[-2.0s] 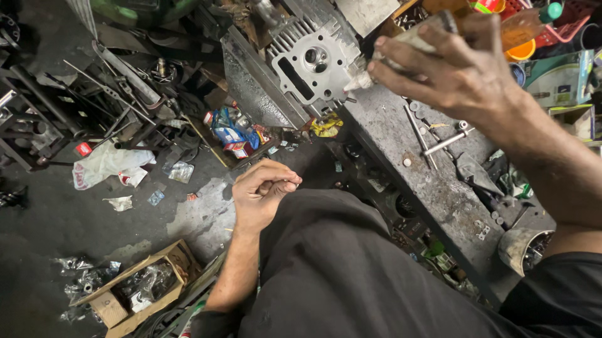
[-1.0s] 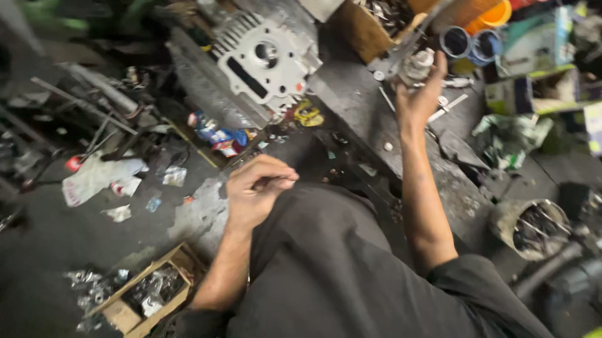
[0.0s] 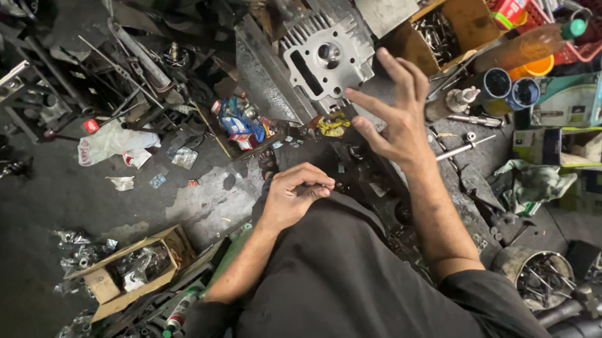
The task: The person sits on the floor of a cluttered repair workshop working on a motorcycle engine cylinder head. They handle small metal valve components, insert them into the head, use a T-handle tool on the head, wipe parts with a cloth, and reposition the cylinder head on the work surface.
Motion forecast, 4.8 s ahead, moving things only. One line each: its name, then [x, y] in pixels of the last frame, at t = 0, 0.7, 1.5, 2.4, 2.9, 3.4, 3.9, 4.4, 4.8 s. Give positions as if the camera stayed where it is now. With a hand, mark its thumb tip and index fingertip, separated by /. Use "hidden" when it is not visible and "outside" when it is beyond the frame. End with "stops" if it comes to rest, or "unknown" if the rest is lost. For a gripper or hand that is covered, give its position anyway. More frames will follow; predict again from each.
left hand: [329, 190]/[329, 182] [330, 189]/[332, 181] [330, 184]/[333, 176] [332, 184]/[334, 176] [334, 186]/[338, 178] [328, 180]/[335, 176] [336, 185]/[338, 183] [333, 186]/[336, 181] [345, 185]/[349, 177]
right hand: [352, 116]/[353, 92] [353, 110]/[352, 90] [358, 109]/[353, 88] [383, 101]/[373, 66] [380, 123]/[370, 91] [388, 130]/[378, 99] [375, 105]/[347, 71] [396, 93]/[395, 60] [397, 97]/[377, 78]

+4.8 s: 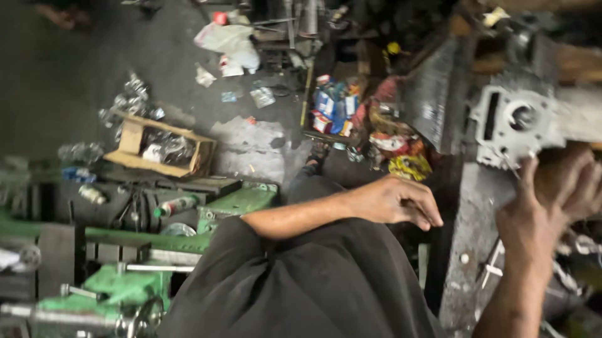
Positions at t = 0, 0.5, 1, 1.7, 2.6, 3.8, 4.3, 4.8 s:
steel engine valve: hidden hidden hidden hidden hidden [399, 262] [350, 242] [326, 222]
left hand: [425, 227]/[436, 223] [427, 228]/[440, 224] [427, 230]/[440, 225] [424, 230]/[438, 225] [438, 273]/[450, 272] [398, 260]/[398, 258] [351, 241]/[352, 240] [326, 224]/[319, 221]
right hand: [525, 195]/[527, 167] [548, 182]/[533, 154] [551, 187]/[531, 160] [545, 177]/[525, 161] [526, 246]/[514, 233] [452, 289]/[428, 238] [386, 282]/[368, 225] [328, 277]/[346, 221]

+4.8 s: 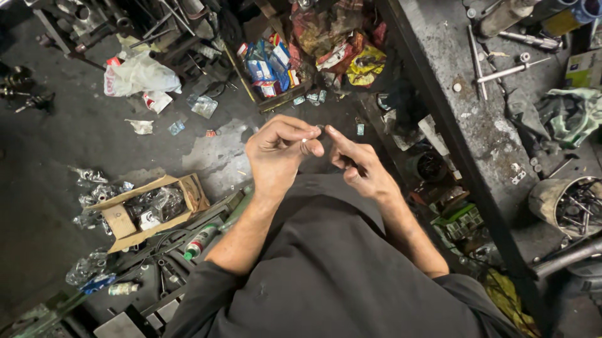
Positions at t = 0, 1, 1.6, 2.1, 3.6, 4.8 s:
steel engine valve: [312, 134] [396, 111] [483, 72] [490, 55] [470, 83] [448, 98]
left hand: [315, 137]/[306, 136] [393, 117]/[378, 115] [477, 76]/[466, 74] [478, 54]/[481, 56] [467, 85]/[460, 80] [467, 94]/[445, 86]
right hand: [347, 177]/[331, 126] [390, 154]/[396, 92] [430, 138]/[432, 86] [441, 104]/[451, 70] [440, 114]/[454, 89] [434, 125]/[448, 94]

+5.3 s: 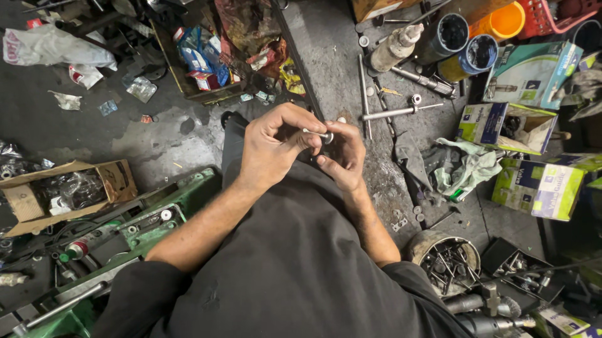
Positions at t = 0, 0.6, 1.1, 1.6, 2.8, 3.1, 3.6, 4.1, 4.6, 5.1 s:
steel engine valve: [321, 135] [313, 138] [276, 115] [221, 96] outside outside outside outside outside outside
left hand: [318, 135]/[313, 129] [306, 134]/[311, 134] [268, 122]/[258, 123] [206, 121]/[209, 130] outside outside outside outside outside outside
right hand: [319, 159]/[329, 126] [314, 157]/[320, 127] [293, 130]/[300, 131] [225, 97]/[244, 88] outside outside outside outside outside outside

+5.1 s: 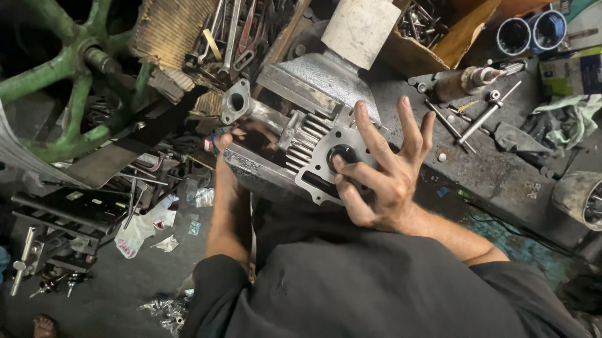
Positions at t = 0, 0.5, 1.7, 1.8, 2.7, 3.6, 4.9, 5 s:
left hand: [227, 130]/[252, 126] [230, 136]/[245, 130] [235, 141]/[249, 128] [234, 145]/[251, 129] [236, 142]/[257, 129] [230, 152]/[266, 136] [232, 156]/[266, 150] [231, 154]/[265, 149]
right hand: [341, 175]/[344, 169] [342, 177]/[343, 170] [350, 188]/[350, 173] [351, 186]/[353, 176] [350, 187]/[347, 170] [340, 186]/[342, 170] stops

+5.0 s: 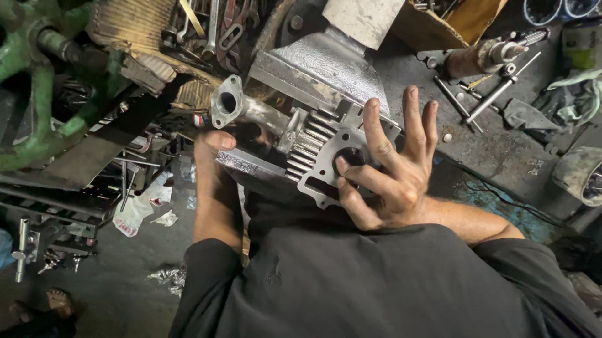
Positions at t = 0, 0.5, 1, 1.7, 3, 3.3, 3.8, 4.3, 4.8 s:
left hand: [223, 143]/[260, 134] [228, 141]/[259, 142] [233, 138]/[247, 129] [234, 120]/[255, 107] [204, 150]/[231, 98] [205, 131]/[238, 92] [202, 119]/[227, 88] [202, 137]/[221, 109] [190, 162]/[191, 133]
right hand: [342, 179]/[345, 166] [348, 181]/[349, 166] [357, 181]/[359, 170] [357, 185]/[357, 172] [376, 157]/[382, 154] [350, 173]/[345, 153] [446, 161]/[454, 144] [491, 108]/[509, 96] [426, 126]/[424, 126]

